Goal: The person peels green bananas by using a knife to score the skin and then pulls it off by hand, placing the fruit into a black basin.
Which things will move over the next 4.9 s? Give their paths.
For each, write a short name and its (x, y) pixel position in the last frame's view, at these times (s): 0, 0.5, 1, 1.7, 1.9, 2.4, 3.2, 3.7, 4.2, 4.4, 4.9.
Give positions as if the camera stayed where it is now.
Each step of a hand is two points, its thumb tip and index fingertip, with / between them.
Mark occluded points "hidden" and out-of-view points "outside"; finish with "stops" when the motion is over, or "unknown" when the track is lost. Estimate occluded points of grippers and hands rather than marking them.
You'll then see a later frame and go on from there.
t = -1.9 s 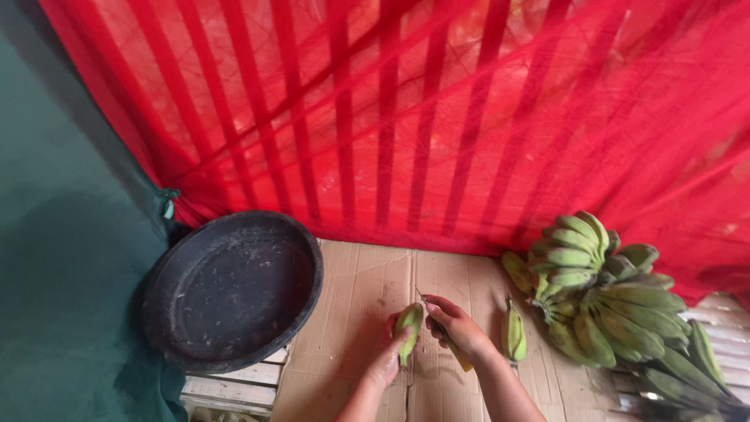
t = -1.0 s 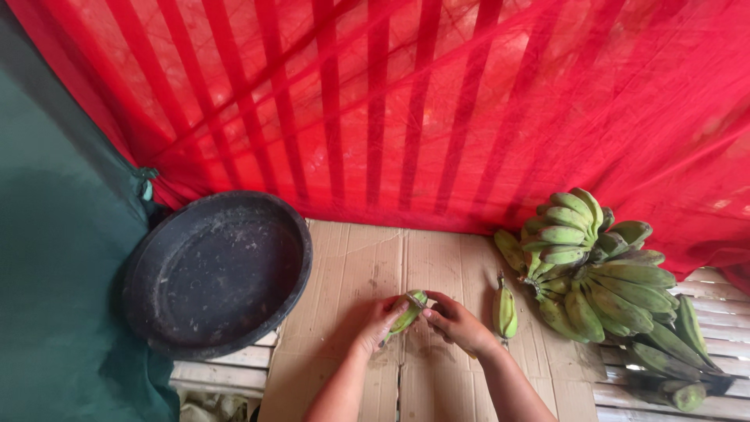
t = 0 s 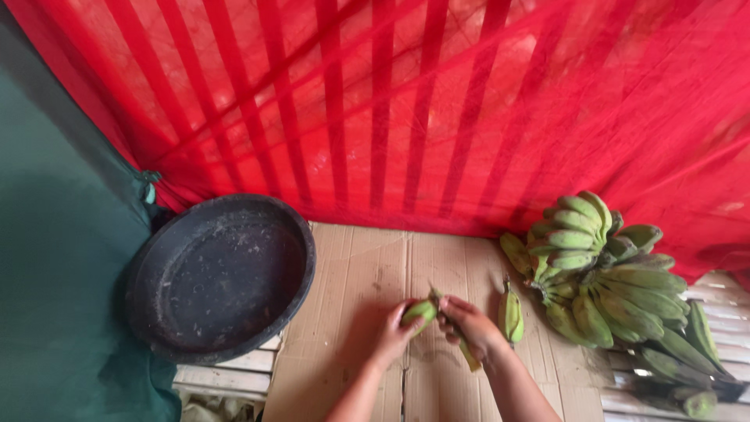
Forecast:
green banana: (420, 313) (397, 270) (413, 274) (413, 277) (419, 281) (414, 279) (413, 276) (417, 278) (416, 281) (414, 283) (414, 291)
knife with yellow handle: (454, 328) (435, 312) (430, 306) (441, 309) (446, 314) (452, 311) (443, 314) (448, 320) (447, 326) (442, 324) (448, 329)
left hand: (425, 317)/(420, 301) (392, 266)/(393, 263) (407, 271)/(412, 271) (404, 272)/(419, 275) (405, 267)/(422, 276) (419, 277)/(420, 269) (409, 277)/(414, 266) (419, 283)/(421, 270) (415, 283)/(418, 272) (417, 287)/(413, 270) (412, 292)/(414, 278)
right hand: (444, 302)/(434, 304) (430, 294)/(434, 275) (427, 297)/(436, 271) (441, 284)/(436, 288) (438, 291)/(434, 285) (447, 289)/(439, 289) (431, 303)/(431, 275) (442, 300)/(436, 282) (434, 305)/(432, 284) (435, 298)/(431, 286) (434, 308)/(430, 287)

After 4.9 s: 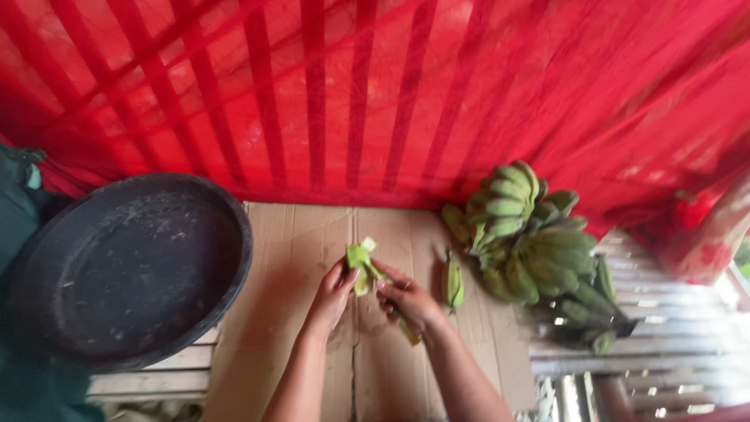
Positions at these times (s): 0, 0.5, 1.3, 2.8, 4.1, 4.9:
green banana: (359, 268) (356, 269) (359, 267) (358, 277) (342, 264) (348, 267)
knife with yellow handle: (393, 304) (391, 298) (395, 293) (395, 308) (375, 292) (379, 304)
left hand: (355, 270)/(357, 255) (354, 272)/(356, 251) (351, 275)/(356, 249) (354, 281)/(358, 262) (338, 263)/(338, 246) (343, 270)/(341, 251)
right hand: (378, 284)/(373, 263) (380, 278)/(371, 264) (390, 265)/(377, 254) (383, 283)/(377, 280) (364, 283)/(359, 262) (370, 288)/(365, 271)

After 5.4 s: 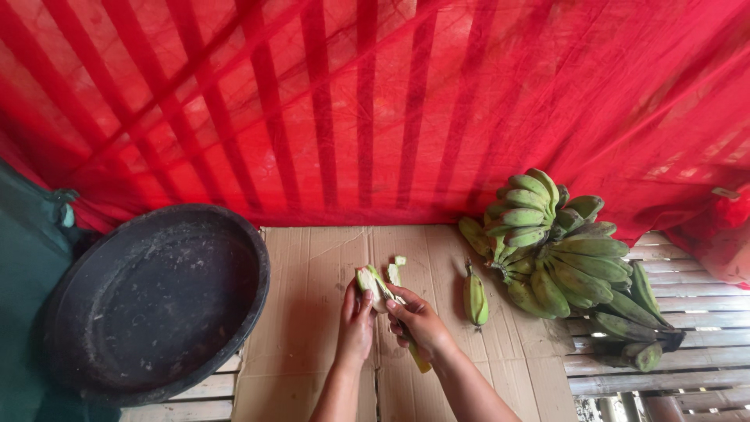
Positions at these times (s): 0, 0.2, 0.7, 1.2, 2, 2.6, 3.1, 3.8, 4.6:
knife with yellow handle: (402, 322) (401, 326) (402, 312) (413, 304) (398, 314) (402, 326) (410, 325) (399, 318) (400, 321)
left hand: (367, 291)/(364, 271) (368, 292)/(361, 270) (366, 284)/(366, 265) (382, 294)/(375, 269) (357, 285)/(363, 264) (359, 292)/(358, 267) (376, 300)/(368, 273) (364, 275)/(356, 258) (369, 284)/(358, 265)
right hand: (389, 303)/(382, 289) (391, 301)/(382, 289) (388, 297)/(382, 278) (405, 276)/(393, 271) (383, 313)/(380, 280) (387, 309)/(377, 289) (397, 302)/(385, 289) (385, 304)/(387, 278) (389, 304)/(388, 292)

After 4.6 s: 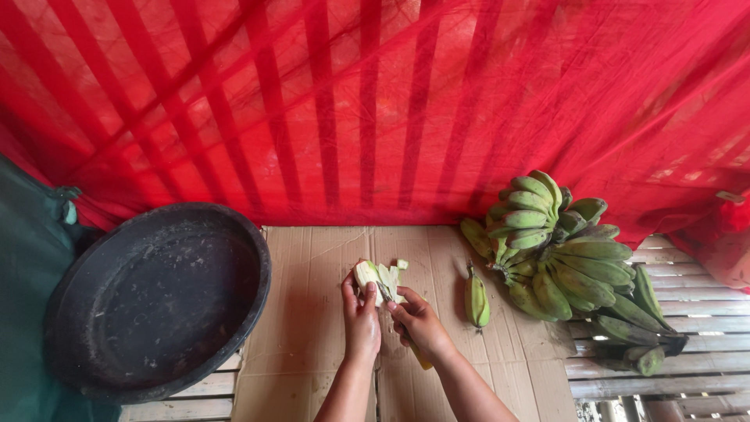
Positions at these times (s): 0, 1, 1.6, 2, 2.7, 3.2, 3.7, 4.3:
green banana: (369, 281) (374, 287) (374, 296) (370, 285) (369, 288) (367, 285) (376, 295) (379, 297)
knife with yellow handle: (402, 322) (405, 322) (411, 325) (411, 322) (406, 331) (405, 332) (414, 328) (413, 332)
left hand: (371, 284)/(360, 266) (372, 288)/(369, 267) (374, 304)/(370, 276) (371, 290)/(367, 266) (371, 294)/(364, 272) (367, 290)/(366, 270) (377, 295)/(377, 275) (381, 298)/(380, 280)
right hand: (390, 304)/(390, 292) (393, 303)/(387, 293) (402, 298)/(400, 297) (400, 293)/(393, 292) (393, 305)/(391, 306) (391, 310)/(390, 313) (400, 304)/(402, 307) (403, 303)/(406, 311)

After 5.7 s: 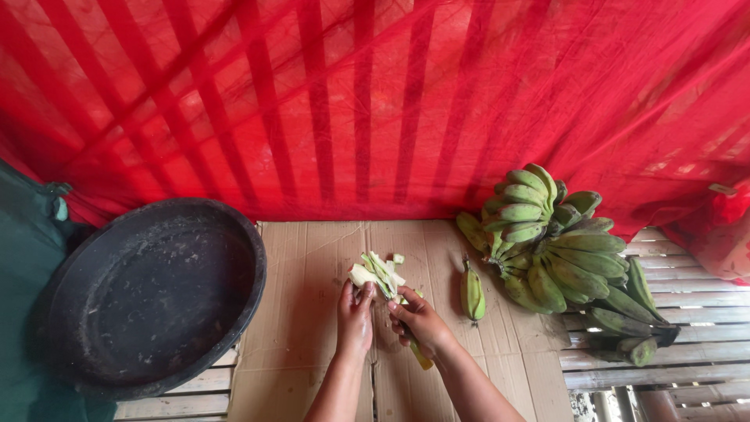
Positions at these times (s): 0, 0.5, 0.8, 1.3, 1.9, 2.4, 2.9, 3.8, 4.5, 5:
green banana: (364, 279) (369, 281) (374, 289) (349, 283) (362, 284) (374, 282) (379, 290) (367, 288) (378, 295) (381, 302)
knife with yellow handle: (402, 321) (409, 325) (410, 325) (414, 310) (392, 321) (403, 318) (410, 317) (397, 309) (402, 316) (406, 310)
left hand: (368, 284)/(364, 268) (372, 287)/(371, 269) (379, 291)/(378, 276) (340, 286)/(345, 270) (354, 286)/(360, 266) (366, 284)/(370, 266) (369, 289)/(376, 272) (355, 279)/(368, 264) (366, 288)/(382, 275) (369, 298)/(381, 282)
right hand: (390, 305)/(388, 297) (399, 305)/(397, 299) (396, 306)/(399, 312) (408, 280)/(403, 284) (379, 319)/(377, 283) (390, 311)/(387, 280) (397, 299)/(391, 279) (383, 312)/(392, 266) (388, 326)/(394, 274) (394, 320)/(394, 275)

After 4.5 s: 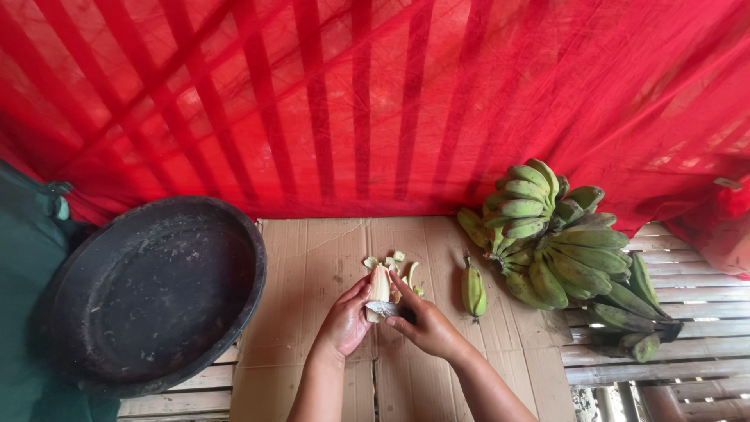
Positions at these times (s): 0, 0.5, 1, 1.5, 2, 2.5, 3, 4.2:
knife with yellow handle: (402, 314) (406, 308) (422, 302) (409, 306) (410, 304) (398, 308) stops
left hand: (366, 286)/(382, 273) (370, 296)/(381, 280) (372, 294)/(391, 281) (372, 291)/(388, 279) (369, 290)/(388, 284) (361, 280)/(381, 272) (367, 290)/(377, 272) (376, 307)/(385, 278)
right hand: (388, 325)/(394, 272) (394, 318)/(394, 273) (410, 294)/(407, 267) (393, 311)/(396, 275) (399, 302)/(393, 281) (388, 310)/(393, 273) (382, 310)/(388, 274) (393, 322)/(394, 275)

